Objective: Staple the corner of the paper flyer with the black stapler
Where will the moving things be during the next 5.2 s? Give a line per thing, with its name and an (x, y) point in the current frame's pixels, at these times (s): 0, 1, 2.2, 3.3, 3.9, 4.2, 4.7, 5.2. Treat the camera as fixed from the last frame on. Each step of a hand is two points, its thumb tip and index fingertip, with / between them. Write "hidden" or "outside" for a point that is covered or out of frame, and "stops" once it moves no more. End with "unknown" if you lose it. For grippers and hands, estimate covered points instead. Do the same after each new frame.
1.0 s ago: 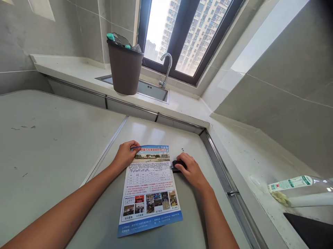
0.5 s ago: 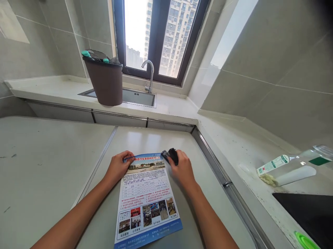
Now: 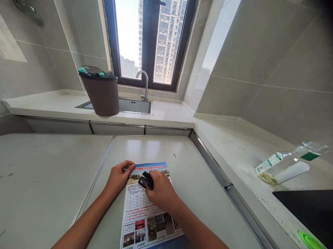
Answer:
blue and white paper flyer: (149, 204) (179, 198) (155, 198) stops
black stapler: (147, 181) (180, 180) (114, 187) (114, 187) (120, 182) (151, 179) (159, 169) (155, 174)
left hand: (135, 165)/(135, 167) (130, 161)/(129, 167) (99, 158)/(94, 172) (93, 156)/(90, 171) (100, 155)/(95, 170) (115, 158)/(109, 171) (143, 184)/(146, 168) (143, 181)/(146, 175)
right hand: (150, 186)/(150, 183) (174, 176)/(176, 174) (134, 166)/(132, 155) (175, 158)/(175, 164) (129, 186)/(129, 180) (155, 184)/(153, 179) (160, 174)/(157, 166) (156, 176)/(153, 168)

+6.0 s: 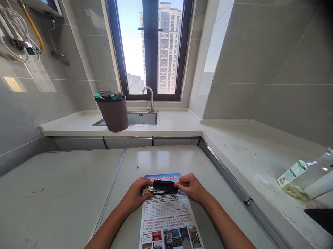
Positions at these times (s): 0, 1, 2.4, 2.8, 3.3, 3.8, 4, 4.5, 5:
left hand: (151, 195)/(153, 187) (149, 182)/(149, 175) (153, 194)/(158, 192) (154, 215)/(155, 200) (140, 185)/(142, 187) (135, 175)/(132, 181) (136, 174)/(135, 175) (142, 178)/(141, 168) (140, 176)/(139, 176)
right hand: (176, 184)/(180, 192) (170, 188)/(160, 184) (167, 188)/(165, 181) (157, 211)/(148, 208) (175, 180)/(171, 181) (191, 172)/(185, 168) (193, 171)/(186, 165) (191, 173)/(184, 169) (188, 174)/(182, 169)

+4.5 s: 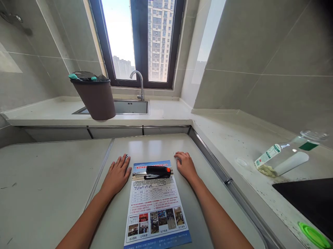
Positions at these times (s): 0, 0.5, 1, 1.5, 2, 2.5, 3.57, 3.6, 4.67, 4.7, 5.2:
blue and white paper flyer: (155, 199) (155, 199) (155, 199) (155, 199) (155, 199) (155, 199) (155, 199) (155, 199) (146, 202) stops
black stapler: (158, 172) (158, 172) (158, 172) (157, 172) (157, 172) (157, 172) (152, 181) (152, 181) (172, 167) (172, 168) (171, 174)
left hand: (130, 168)/(130, 157) (129, 165)/(127, 166) (127, 166)/(130, 165) (135, 168)/(137, 169) (140, 174)/(142, 172) (142, 175)/(144, 173) (142, 181)/(139, 183) (142, 181)/(139, 182) (127, 170)/(136, 168) stops
right hand: (179, 160)/(173, 157) (177, 161)/(172, 157) (166, 162)/(162, 160) (158, 176)/(154, 167) (158, 176)/(154, 167) (158, 176)/(154, 168) (151, 185)/(150, 177) (151, 185)/(149, 177) (173, 167)/(170, 165) (172, 167)/(169, 166) (165, 173)/(165, 174)

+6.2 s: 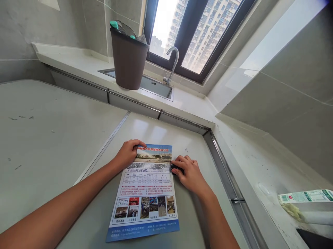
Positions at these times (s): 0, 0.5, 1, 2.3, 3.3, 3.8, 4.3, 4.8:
blue and white paper flyer: (147, 187) (148, 187) (148, 188) (165, 184) stops
black stapler: (177, 169) (181, 168) (164, 160) (188, 178) stops
left hand: (137, 148)/(146, 148) (139, 149)/(148, 149) (134, 145)/(142, 145) (128, 138)/(128, 134) (131, 140)/(131, 137) (130, 140)/(130, 137) (103, 136)/(101, 127) (98, 133)/(94, 126)
right hand: (175, 168)/(169, 165) (187, 171)/(182, 167) (169, 164)/(168, 159) (208, 152)/(205, 160) (200, 155)/(199, 161) (185, 155)/(184, 149) (155, 151)/(156, 141) (132, 140)/(133, 130)

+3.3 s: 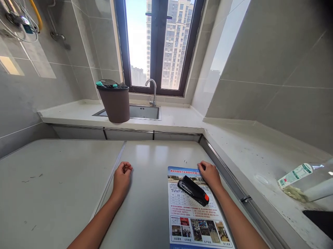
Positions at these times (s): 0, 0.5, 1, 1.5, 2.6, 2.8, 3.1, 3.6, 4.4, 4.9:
black stapler: (194, 190) (194, 190) (194, 190) (194, 190) (130, 192) (130, 190) (163, 184) (169, 180) (169, 182) (168, 182)
left hand: (131, 169)/(130, 167) (131, 169)/(130, 167) (106, 174)/(102, 167) (101, 173)/(96, 168) (106, 173)/(102, 167) (107, 173)/(104, 167) (113, 175)/(110, 169) (154, 189)/(156, 175) (155, 189)/(157, 182) (155, 189)/(156, 183)
right hand: (198, 164)/(200, 170) (184, 169)/(183, 162) (157, 173)/(155, 163) (132, 170)/(131, 159) (136, 194)/(141, 183) (129, 197)/(130, 189) (163, 188)/(162, 183) (172, 184)/(169, 173) (179, 176)/(178, 179) (181, 178)/(189, 187)

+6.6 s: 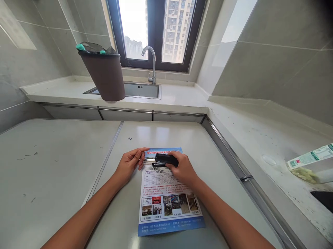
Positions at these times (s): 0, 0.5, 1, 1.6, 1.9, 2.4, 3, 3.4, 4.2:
left hand: (142, 152)/(148, 150) (153, 172)/(159, 161) (152, 176)/(158, 164) (135, 149)/(138, 152) (129, 148)/(130, 147) (135, 150)/(133, 141) (131, 149)/(135, 150) (132, 150)/(136, 147) (147, 159)/(148, 159)
right hand: (167, 164)/(166, 155) (158, 179)/(148, 179) (159, 181)/(152, 181) (198, 144)/(197, 145) (195, 145)/(194, 145) (194, 145)/(192, 145) (185, 146)/(181, 145) (181, 149)/(177, 149) (180, 150)/(175, 151)

